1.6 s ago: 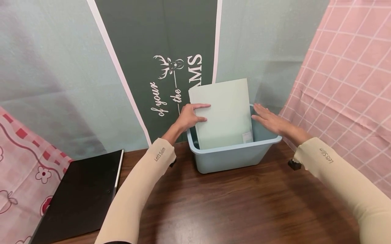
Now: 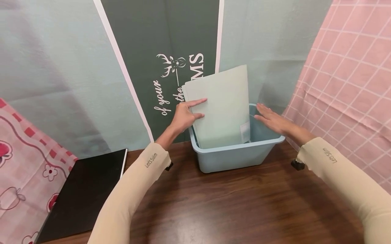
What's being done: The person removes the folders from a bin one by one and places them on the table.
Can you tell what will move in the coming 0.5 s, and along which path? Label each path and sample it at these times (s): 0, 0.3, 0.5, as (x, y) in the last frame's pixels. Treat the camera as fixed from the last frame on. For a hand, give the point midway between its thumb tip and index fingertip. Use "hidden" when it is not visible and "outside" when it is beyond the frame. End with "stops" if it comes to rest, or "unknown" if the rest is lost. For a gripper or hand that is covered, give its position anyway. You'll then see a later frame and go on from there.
pale green folder: (219, 110) (216, 107) (213, 104)
left hand: (209, 107) (204, 105) (202, 103)

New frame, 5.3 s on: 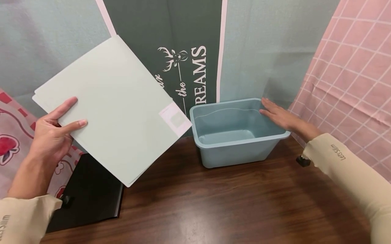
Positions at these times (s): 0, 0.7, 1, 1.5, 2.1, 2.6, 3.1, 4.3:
pale green folder: (113, 108) (127, 130) (137, 139) (149, 153) (159, 163) (162, 169) (163, 171) (164, 173)
left hand: (80, 109) (99, 121) (112, 126) (128, 136) (142, 144) (148, 150) (151, 153) (146, 157)

